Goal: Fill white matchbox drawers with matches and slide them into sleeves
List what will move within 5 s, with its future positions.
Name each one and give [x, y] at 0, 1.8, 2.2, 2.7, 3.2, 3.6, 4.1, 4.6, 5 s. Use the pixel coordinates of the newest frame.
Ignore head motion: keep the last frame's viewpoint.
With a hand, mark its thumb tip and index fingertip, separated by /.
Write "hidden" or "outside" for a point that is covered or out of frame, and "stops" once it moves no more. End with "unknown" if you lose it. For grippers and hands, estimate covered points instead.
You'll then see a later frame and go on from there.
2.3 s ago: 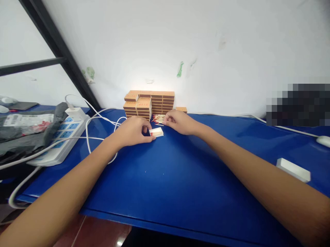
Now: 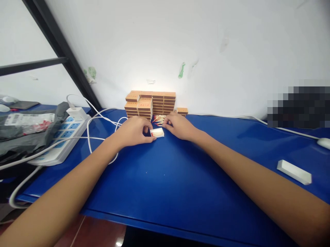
red-tipped match: hidden [161, 124] [158, 131] hidden hidden hidden hidden hidden hidden
right hand: [164, 125]/[165, 127] [165, 121]/[168, 126] [163, 130]/[163, 134] [161, 129]/[163, 130] [163, 125]/[161, 126] [161, 127]/[162, 130] [164, 123]/[162, 124] [163, 124]/[162, 124] [160, 126]/[162, 128]

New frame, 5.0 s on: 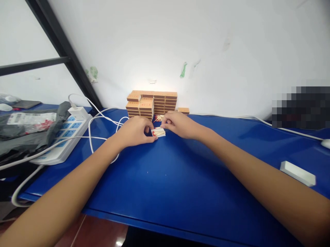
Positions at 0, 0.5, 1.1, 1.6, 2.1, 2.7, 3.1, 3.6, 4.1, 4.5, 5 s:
white matchbox drawer: [158, 132] [159, 134] [159, 134] [159, 134] [159, 134] [160, 137] stops
red-tipped match: hidden hidden hidden hidden hidden [165, 131] [161, 130] [157, 133] hidden hidden hidden
left hand: [155, 138]/[152, 135] [157, 139]/[153, 135] [156, 139]/[153, 136] [156, 139]/[153, 135] [156, 140]/[153, 137] [157, 142]/[154, 137] stops
right hand: [161, 126]/[163, 128] [166, 122]/[165, 123] [167, 122]/[165, 121] [167, 121]/[167, 123] [166, 128]/[167, 129] [172, 132]/[172, 134] [167, 131]/[166, 132] [164, 132]/[163, 135] [167, 130]/[164, 135] [162, 130]/[166, 130] [169, 128]/[171, 127]

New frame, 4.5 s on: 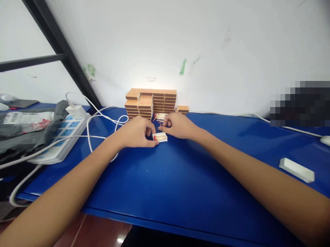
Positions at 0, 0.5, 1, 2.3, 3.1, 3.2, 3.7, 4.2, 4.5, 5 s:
right hand: [162, 128]/[165, 129] [168, 126]/[170, 125] [164, 125]/[168, 130] [165, 123]/[164, 124] [165, 122]/[165, 124] [165, 123]/[166, 124] [161, 128]/[163, 131] [162, 123]/[164, 124] [167, 122]/[169, 126] [168, 121]/[170, 124]

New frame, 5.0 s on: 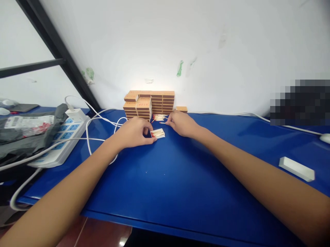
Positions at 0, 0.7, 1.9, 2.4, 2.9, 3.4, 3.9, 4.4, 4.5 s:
right hand: [167, 122]/[169, 125] [170, 119]/[170, 121] [163, 123]/[163, 126] [164, 128]/[165, 132] [161, 122]/[161, 125] [163, 124]/[165, 127] [166, 123]/[174, 126] [162, 124]/[164, 127] [164, 124]/[161, 126]

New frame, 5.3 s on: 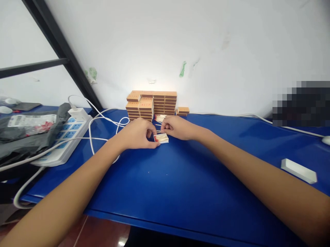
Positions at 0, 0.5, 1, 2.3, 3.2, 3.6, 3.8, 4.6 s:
white matchbox drawer: [161, 139] [160, 136] [163, 136] [200, 147] [199, 148] [199, 148] [199, 149] [196, 145]
left hand: [158, 144]/[155, 139] [158, 141]/[154, 136] [160, 142]/[158, 138] [198, 153]/[198, 149] [199, 153]/[198, 145] [198, 154]/[197, 146] [198, 154]/[198, 147] [194, 151]/[192, 144]
right hand: [165, 131]/[163, 134] [170, 131]/[168, 134] [167, 131]/[167, 134] [211, 151]/[203, 151] [209, 150]/[204, 152] [208, 149]/[208, 151] [207, 150]/[206, 153] [180, 104]/[187, 109]

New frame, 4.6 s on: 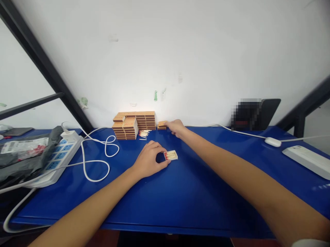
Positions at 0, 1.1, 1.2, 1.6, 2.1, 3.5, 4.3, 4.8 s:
white matchbox drawer: [171, 156] [166, 147] [166, 148] [165, 154] [167, 161] [170, 158] hidden hidden
orange matchbox sleeve: [162, 123] [176, 143] [175, 144] [169, 149] [169, 154] [173, 153] [172, 154] [173, 150]
left hand: [170, 161]/[168, 155] [166, 153]/[163, 145] [166, 154]/[164, 144] [171, 162]/[167, 149] [173, 168]/[169, 148] [174, 166]/[172, 146] [174, 162]/[172, 144] [173, 161]/[170, 146]
right hand: [159, 122]/[165, 125] [178, 143]/[182, 145] [179, 143]/[181, 141] [174, 151]/[169, 143] [171, 153]/[165, 151] [174, 147]/[178, 152] [174, 150]/[168, 144] [174, 148]/[171, 148]

